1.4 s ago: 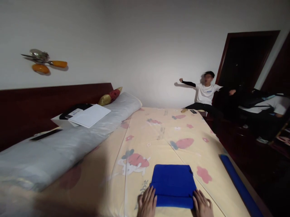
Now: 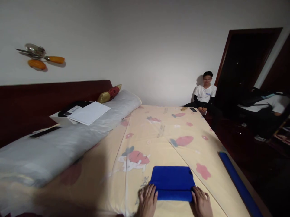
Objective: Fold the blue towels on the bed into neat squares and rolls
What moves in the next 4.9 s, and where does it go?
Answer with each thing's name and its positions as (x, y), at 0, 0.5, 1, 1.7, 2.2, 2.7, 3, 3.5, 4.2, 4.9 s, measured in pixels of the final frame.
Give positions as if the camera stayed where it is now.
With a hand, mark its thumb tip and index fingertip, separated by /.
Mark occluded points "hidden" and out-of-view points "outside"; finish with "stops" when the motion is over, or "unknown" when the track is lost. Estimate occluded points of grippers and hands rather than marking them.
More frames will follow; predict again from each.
left hand: (156, 194)/(158, 185) (159, 192)/(161, 183) (158, 206)/(164, 192) (165, 197)/(170, 187) (159, 191)/(162, 184) (153, 189)/(154, 181) (160, 198)/(163, 188) (158, 195)/(162, 184) (168, 197)/(172, 186) (159, 196)/(161, 185)
right hand: (191, 197)/(189, 191) (187, 196)/(184, 189) (188, 202)/(185, 191) (177, 198)/(171, 190) (182, 195)/(181, 186) (189, 191)/(186, 186) (187, 197)/(184, 188) (189, 196)/(185, 187) (171, 198)/(170, 187) (186, 198)/(184, 187)

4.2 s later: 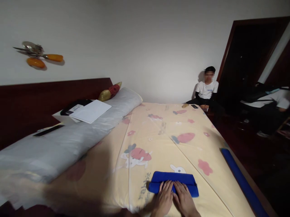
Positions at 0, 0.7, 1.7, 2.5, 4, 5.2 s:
blue towel: (173, 181) (172, 183) (173, 186) (174, 185) (183, 180) (221, 177)
left hand: (170, 193)/(174, 182) (161, 192)/(163, 181) (170, 192)/(172, 179) (167, 190)/(168, 176) (178, 200)/(179, 185) (185, 211)/(185, 194)
right hand: (173, 194)/(172, 183) (188, 193)/(186, 183) (179, 194)/(176, 180) (187, 192)/(183, 177) (179, 170)/(184, 166) (224, 162)/(228, 162)

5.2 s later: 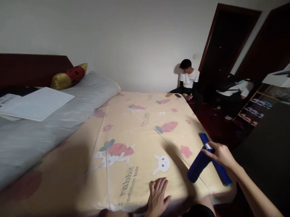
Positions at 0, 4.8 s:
blue towel: (200, 163) (203, 174)
left hand: (168, 195)/(169, 180) (130, 195)/(131, 184)
right hand: (203, 149)/(207, 147) (196, 163)/(194, 158)

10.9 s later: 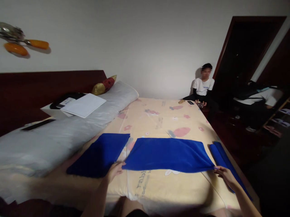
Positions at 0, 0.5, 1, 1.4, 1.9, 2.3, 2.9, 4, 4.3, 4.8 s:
blue towel: (169, 155) (169, 161) (169, 165) stops
left hand: (127, 162)/(125, 163) (123, 174)/(120, 173) (124, 172)/(122, 169) (159, 162)/(162, 154) (168, 169)/(169, 160) (167, 169)/(169, 159) (167, 169)/(169, 160) (170, 159)/(172, 151) (143, 153)/(142, 147) (169, 151)/(170, 144)
right hand: (216, 169)/(215, 169) (223, 183)/(221, 184) (225, 185)/(223, 186) (181, 166)/(179, 159) (170, 169)/(169, 161) (169, 169)/(169, 161) (169, 169)/(170, 161) (170, 161)/(169, 154) (197, 159)/(198, 153) (170, 151)/(170, 146)

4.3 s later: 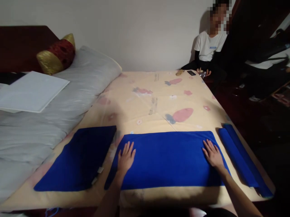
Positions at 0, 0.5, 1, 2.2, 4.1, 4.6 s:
left hand: (135, 150)/(134, 143) (169, 145)/(170, 136) (131, 140)/(126, 135) (118, 175)/(118, 163) (168, 132)/(169, 132) (167, 130)/(168, 131)
right hand: (204, 150)/(204, 142) (170, 145)/(169, 137) (207, 141)/(209, 133) (217, 171)/(220, 159) unknown

